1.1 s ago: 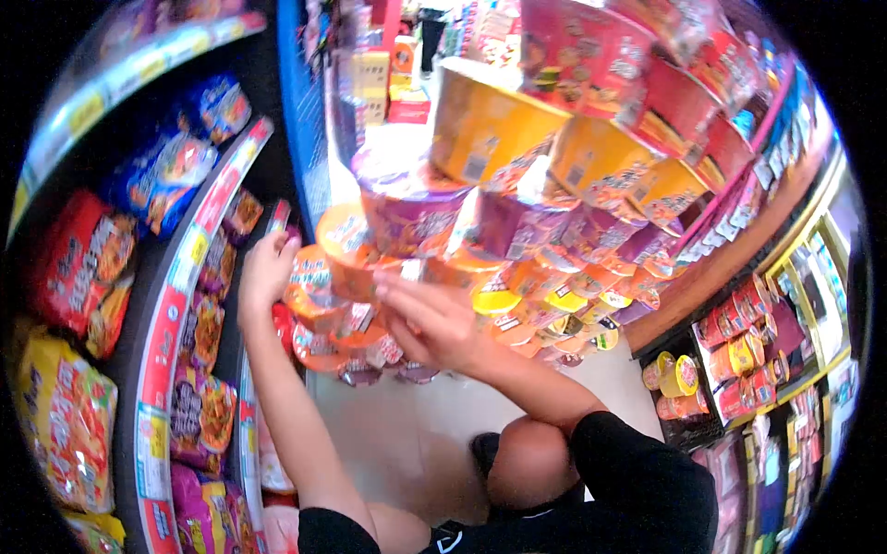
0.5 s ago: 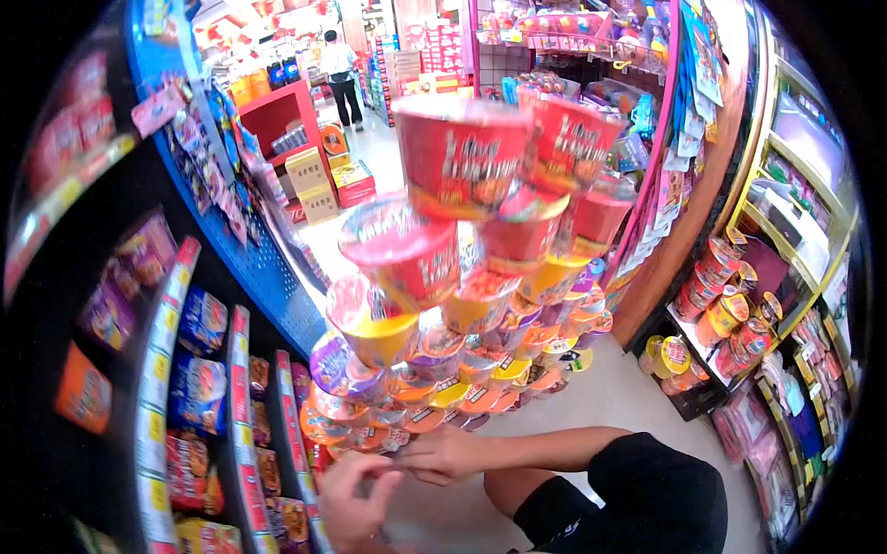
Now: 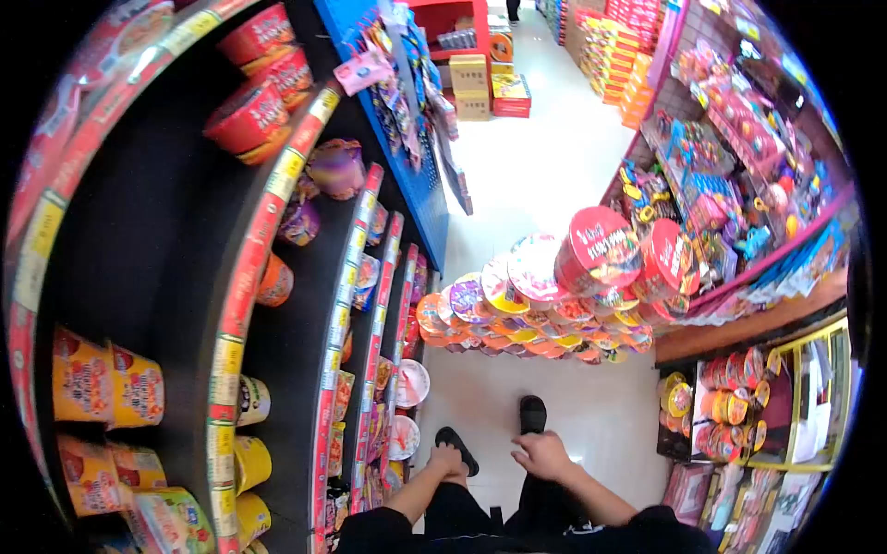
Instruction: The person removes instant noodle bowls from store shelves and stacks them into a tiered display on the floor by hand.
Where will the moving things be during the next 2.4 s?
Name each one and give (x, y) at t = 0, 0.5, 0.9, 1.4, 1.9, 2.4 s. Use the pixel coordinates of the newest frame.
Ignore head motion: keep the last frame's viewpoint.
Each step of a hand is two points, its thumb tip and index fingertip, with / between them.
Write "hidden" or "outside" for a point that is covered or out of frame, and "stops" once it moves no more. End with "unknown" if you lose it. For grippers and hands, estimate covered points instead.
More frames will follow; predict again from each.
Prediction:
left hand: (457, 466)/(454, 458) (485, 509)/(468, 509) (547, 534)/(534, 536) outside outside outside
right hand: (516, 454)/(517, 443) (611, 507)/(613, 502) (629, 523)/(631, 526) outside outside outside

